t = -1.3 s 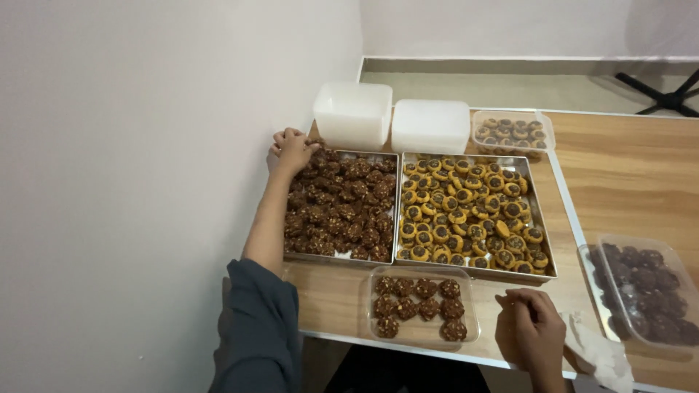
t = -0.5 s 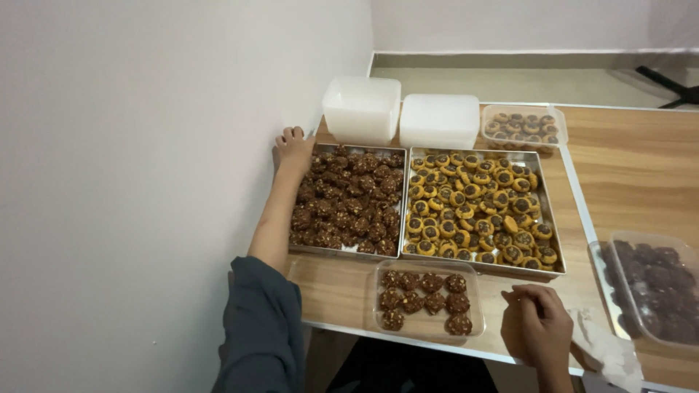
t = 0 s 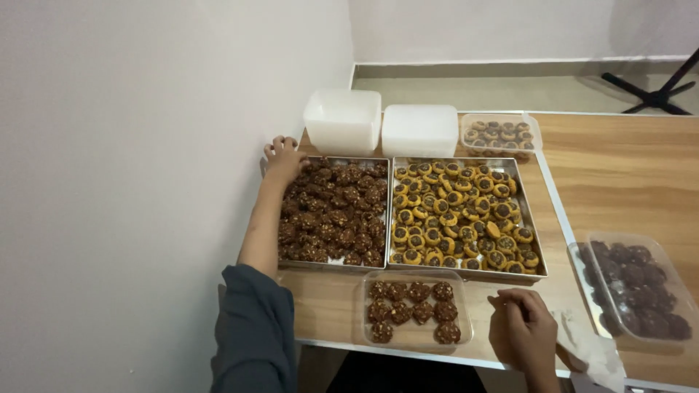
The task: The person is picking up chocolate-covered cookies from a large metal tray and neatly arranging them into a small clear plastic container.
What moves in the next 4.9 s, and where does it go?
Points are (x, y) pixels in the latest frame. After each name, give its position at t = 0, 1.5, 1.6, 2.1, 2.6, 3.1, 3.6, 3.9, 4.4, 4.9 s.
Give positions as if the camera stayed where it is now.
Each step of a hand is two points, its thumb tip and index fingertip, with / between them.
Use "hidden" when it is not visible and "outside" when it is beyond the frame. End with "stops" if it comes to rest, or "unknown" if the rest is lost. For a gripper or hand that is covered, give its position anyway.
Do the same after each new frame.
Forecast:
chocolate nut cookie: (303, 163) (360, 352) (377, 344) (422, 341) stops
left hand: (307, 161)/(296, 145) (351, 355)/(352, 357) (367, 348)/(365, 347) (417, 332)/(408, 340) (423, 337)/(406, 337) (428, 377)/(411, 333) (415, 346)/(413, 339) (421, 367)/(408, 330) (251, 306)/(250, 296) (246, 291)/(248, 279)
right hand: (514, 302)/(498, 296) (505, 303)/(496, 298) (506, 304)/(496, 299) (507, 310)/(498, 303) (509, 309)/(498, 302) (509, 311)/(499, 305) (507, 312)/(498, 305) (508, 310)/(499, 302) (497, 302)/(489, 295) (506, 312)/(495, 302)

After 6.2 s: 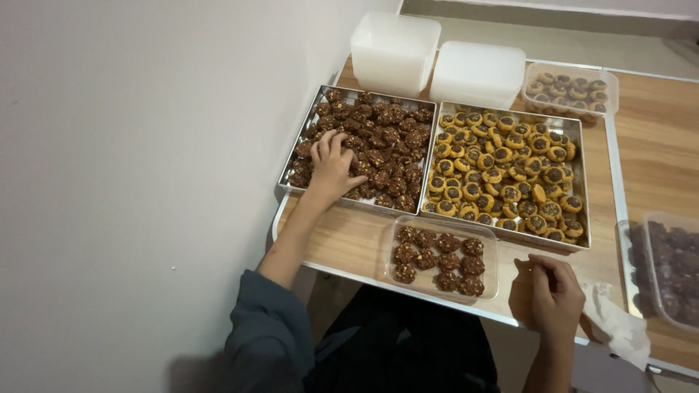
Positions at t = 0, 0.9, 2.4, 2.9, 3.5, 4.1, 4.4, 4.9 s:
left hand: (369, 180)/(352, 168) (368, 174)/(349, 156) (377, 168)/(379, 155) (373, 165)/(372, 142) (366, 154)/(354, 145) (380, 147)/(373, 144) (391, 149)/(388, 138) (406, 154)/(397, 145)

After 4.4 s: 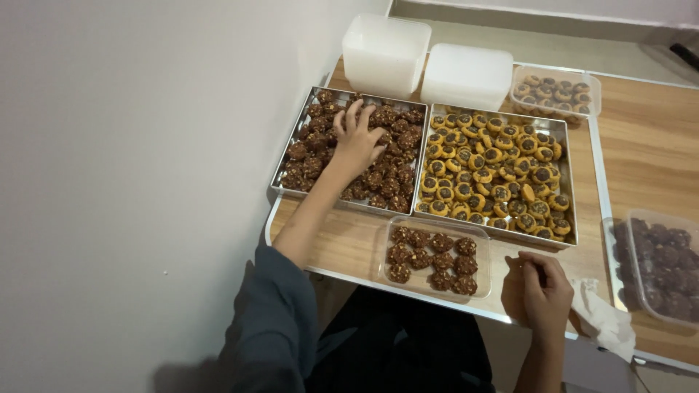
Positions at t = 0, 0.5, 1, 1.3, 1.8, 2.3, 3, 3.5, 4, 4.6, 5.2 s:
left hand: (384, 150)/(381, 140) (398, 156)/(389, 147) (400, 161)/(390, 149) (386, 159)/(374, 151) (397, 151)/(381, 149) (390, 135)/(384, 131) (389, 140)/(386, 142) (340, 127)/(346, 121) (344, 134)/(342, 124) (335, 120)/(332, 130) (317, 130)/(325, 128)

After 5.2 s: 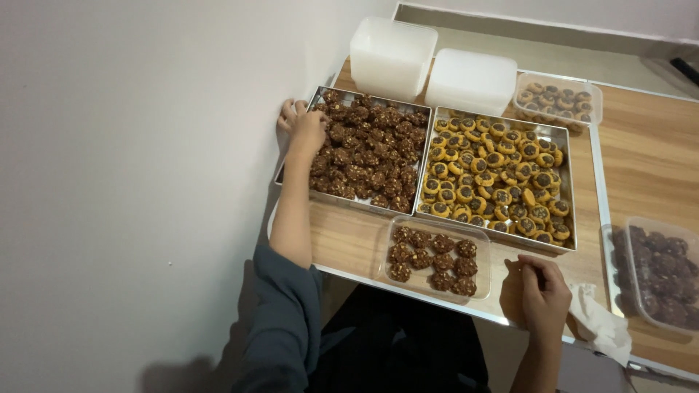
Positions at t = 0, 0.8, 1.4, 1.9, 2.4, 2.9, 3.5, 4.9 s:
left hand: (323, 128)/(330, 127) (304, 121)/(306, 121) (316, 110)/(314, 110) (295, 126)/(301, 123) (299, 121)/(304, 118) (361, 178)/(356, 170) (376, 192)/(384, 176) (385, 193)/(373, 183)

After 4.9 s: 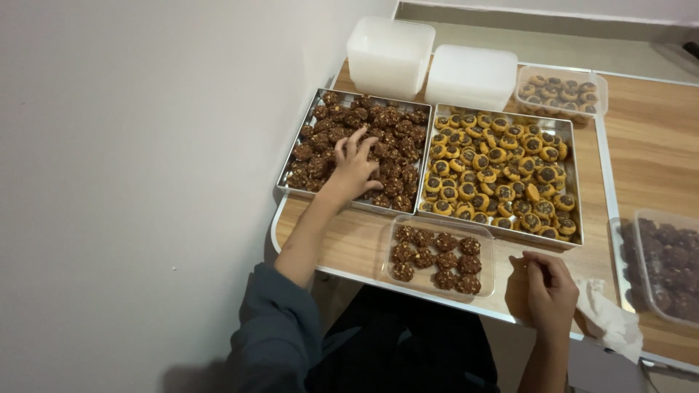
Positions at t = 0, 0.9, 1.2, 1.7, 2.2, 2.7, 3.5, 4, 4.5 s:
chocolate nut cookie: hidden (365, 176) (368, 166) (427, 273) (425, 279) (419, 274) stops
left hand: (384, 190)/(372, 181) (372, 177)/(366, 184) (380, 168)/(375, 174) (430, 274)/(424, 270) (420, 277)/(410, 272) (413, 270)/(411, 273) (397, 258)/(414, 265) (395, 266)/(404, 260) (396, 263)/(400, 258)
right hand: (536, 265)/(526, 257) (535, 265)/(526, 255) (536, 266)/(525, 256) (536, 264)/(528, 256) (539, 265)/(530, 258) (540, 267)/(531, 259) (524, 262)/(523, 252) (434, 304)/(450, 270) (445, 294)/(453, 268)

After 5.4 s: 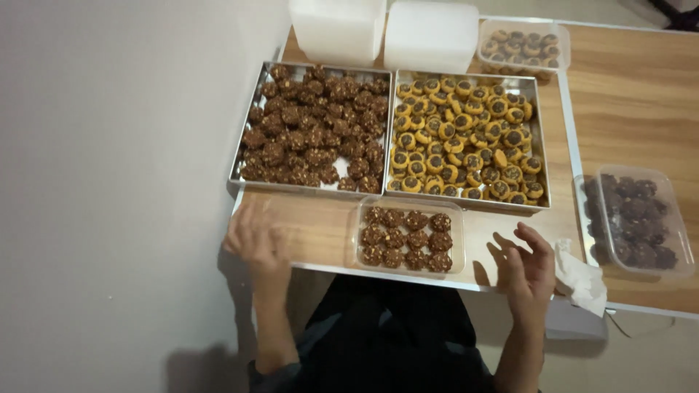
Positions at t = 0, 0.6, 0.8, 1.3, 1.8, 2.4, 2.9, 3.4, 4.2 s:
left hand: (273, 226)/(272, 205) (266, 214)/(274, 208) (266, 213)/(274, 209) (264, 214)/(271, 209) (266, 217)/(272, 209) (284, 180)/(279, 167) (321, 141)/(307, 131) (322, 140)/(308, 143) (324, 141)/(308, 145)
right hand: (511, 252)/(520, 231) (514, 246)/(508, 239) (510, 246)/(506, 241) stops

